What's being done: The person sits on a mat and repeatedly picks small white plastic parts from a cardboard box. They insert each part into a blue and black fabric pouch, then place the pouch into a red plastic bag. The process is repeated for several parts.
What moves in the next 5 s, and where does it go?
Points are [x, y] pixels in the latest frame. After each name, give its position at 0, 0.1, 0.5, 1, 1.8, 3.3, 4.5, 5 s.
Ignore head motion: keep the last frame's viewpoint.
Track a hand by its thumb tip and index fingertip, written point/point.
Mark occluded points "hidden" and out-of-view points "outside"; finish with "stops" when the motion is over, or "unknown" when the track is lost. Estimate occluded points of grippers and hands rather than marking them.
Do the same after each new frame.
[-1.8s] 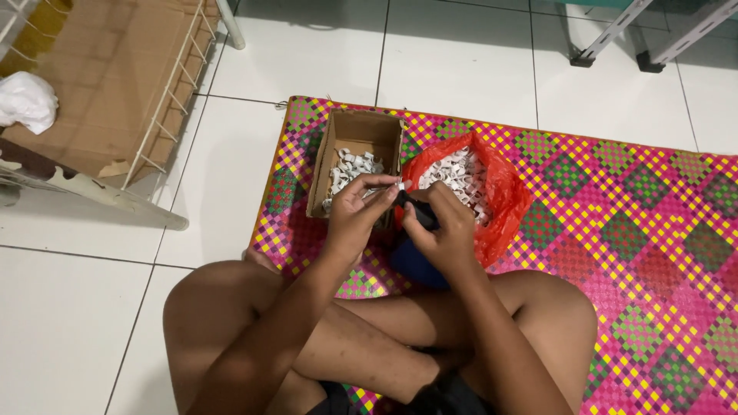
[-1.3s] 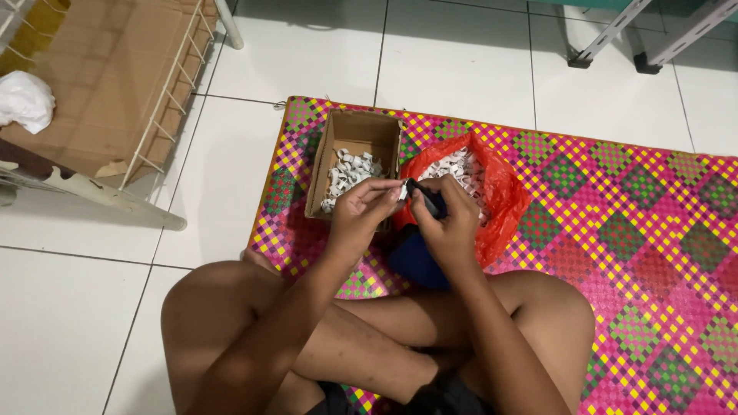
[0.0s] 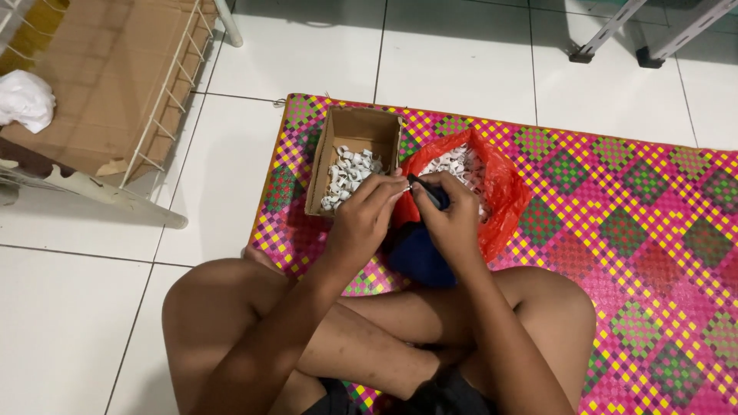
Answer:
blue and black fabric pouch: [417, 248] [417, 248] [416, 249] [414, 250] [558, 219] [512, 222] [481, 242] [439, 238]
left hand: [401, 191]/[411, 187] [403, 191]/[411, 187] [401, 193]/[407, 190] [397, 185]/[400, 182] [376, 192]/[376, 176] [396, 188]/[384, 182] [404, 181]/[402, 166] [403, 187]/[402, 169]
right hand: [414, 187]/[416, 183] [415, 188]/[417, 184] [414, 188]/[413, 185] [414, 187]/[416, 185] [695, 187]/[688, 187] [422, 206]/[417, 192] [403, 191]/[415, 182] [407, 185]/[403, 181]

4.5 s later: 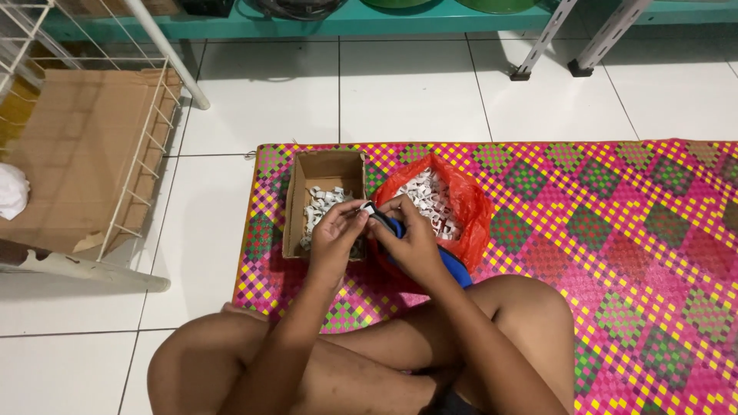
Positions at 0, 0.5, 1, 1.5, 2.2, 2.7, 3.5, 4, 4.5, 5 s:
blue and black fabric pouch: [444, 261] [405, 263] [398, 261] [386, 263] [379, 267] [392, 260] [381, 242] [389, 251] [386, 247] [384, 244]
small white plastic clip: [368, 207] [369, 210] [375, 216] [352, 220] [350, 218] [374, 207] [364, 199] [370, 202] [365, 199] [360, 196]
left hand: [366, 215]/[363, 201] [366, 220]/[364, 203] [376, 222]/[376, 203] [353, 226]/[348, 213] [351, 227]/[348, 210] [372, 215]/[373, 199] [364, 203]/[361, 193] [368, 208]/[372, 192] [363, 205]/[364, 189] [363, 207]/[351, 183]
right hand: [365, 224]/[376, 214] [369, 218]/[365, 215] [383, 217]/[374, 221] [356, 229]/[357, 224] [359, 225]/[354, 221] [383, 216]/[371, 217] [364, 212]/[373, 209] [376, 208]/[368, 213] [372, 207]/[375, 207] [376, 195]/[375, 188]

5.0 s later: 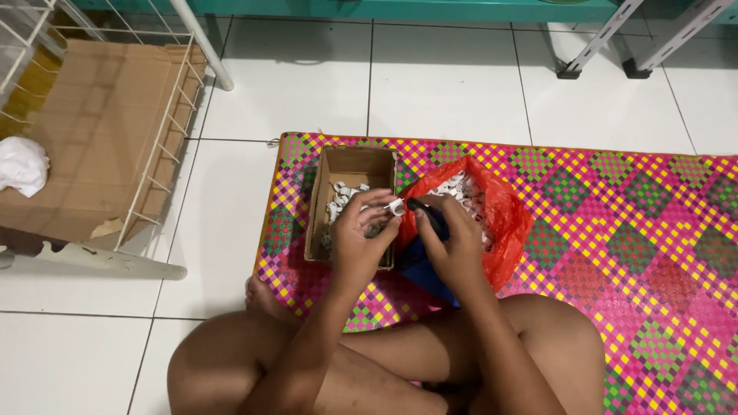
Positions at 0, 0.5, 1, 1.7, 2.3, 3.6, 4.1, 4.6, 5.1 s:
left hand: [400, 220]/[388, 193] [389, 219]/[381, 185] [390, 218]/[383, 187] [390, 212]/[394, 199] [393, 216]/[396, 203] [393, 215]/[402, 206] [393, 215]/[401, 208] [396, 214]/[406, 209] [414, 225]/[408, 206]
right hand: [416, 209]/[416, 201] [411, 215]/[403, 207] [412, 215]/[407, 208] [408, 219]/[411, 212] [407, 224]/[411, 219] [405, 229]/[409, 228] [409, 227]/[413, 225] [410, 223]/[417, 224] [419, 212]/[420, 214]

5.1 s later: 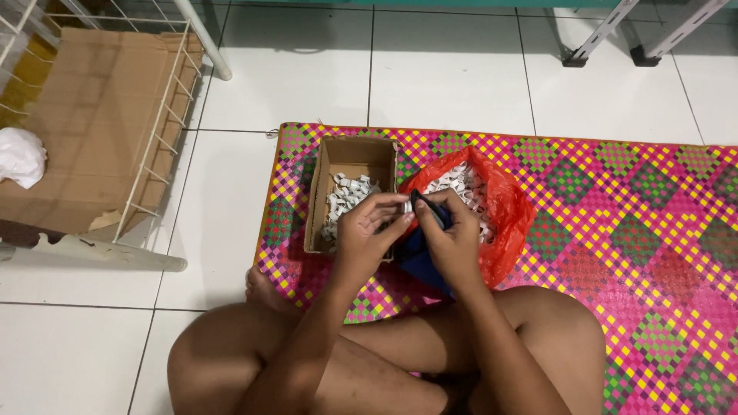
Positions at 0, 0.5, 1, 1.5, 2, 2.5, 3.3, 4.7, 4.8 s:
blue and black fabric pouch: [421, 258] [419, 259] [416, 259] [416, 260] [416, 260] [415, 260] [415, 259] outside outside
small white plastic clip: [408, 207] [402, 204] [400, 207] [400, 206] [400, 203] [400, 204] [400, 207] outside outside
left hand: [414, 217]/[408, 197] [406, 211]/[406, 195] [402, 211]/[402, 201] [402, 210]/[399, 204] [400, 209]/[398, 204] [399, 210]/[398, 204] [400, 211]/[401, 206] outside outside
right hand: [420, 204]/[421, 206] [412, 207]/[417, 208] [407, 209]/[412, 209] [410, 208]/[413, 208] [411, 208]/[414, 207] [411, 210]/[415, 210] [407, 210]/[411, 210] outside outside

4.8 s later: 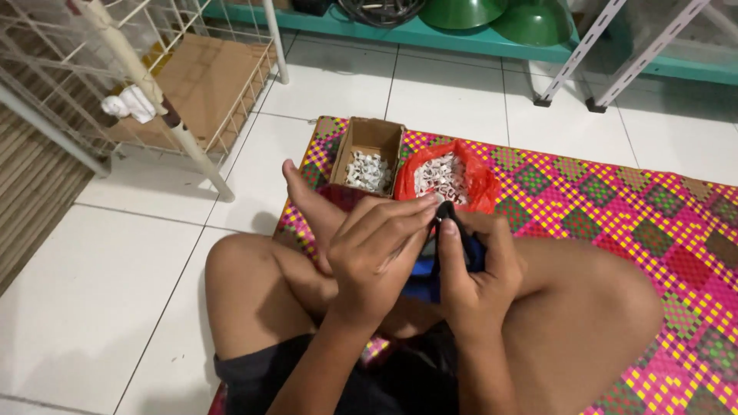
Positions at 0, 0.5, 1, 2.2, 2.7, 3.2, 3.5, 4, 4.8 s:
blue and black fabric pouch: [428, 267] [410, 190] [408, 125] hidden hidden [525, 134] [520, 138] [513, 144] [426, 114]
small white plastic clip: [437, 210] [406, 118] [397, 77] hidden hidden hidden hidden hidden hidden
small white plastic clip: hidden hidden hidden hidden hidden hidden hidden [439, 133] [411, 100]
left hand: [434, 205]/[442, 216] [404, 115]/[407, 112] [397, 83]/[394, 77] [371, 152]/[371, 143] [435, 189]/[448, 177] [435, 195]/[447, 195] [438, 190]/[450, 184] [435, 139]/[436, 130] [402, 99]/[404, 95]
right hand: [451, 222]/[453, 213] [417, 134]/[421, 133] [407, 88]/[407, 94] unknown

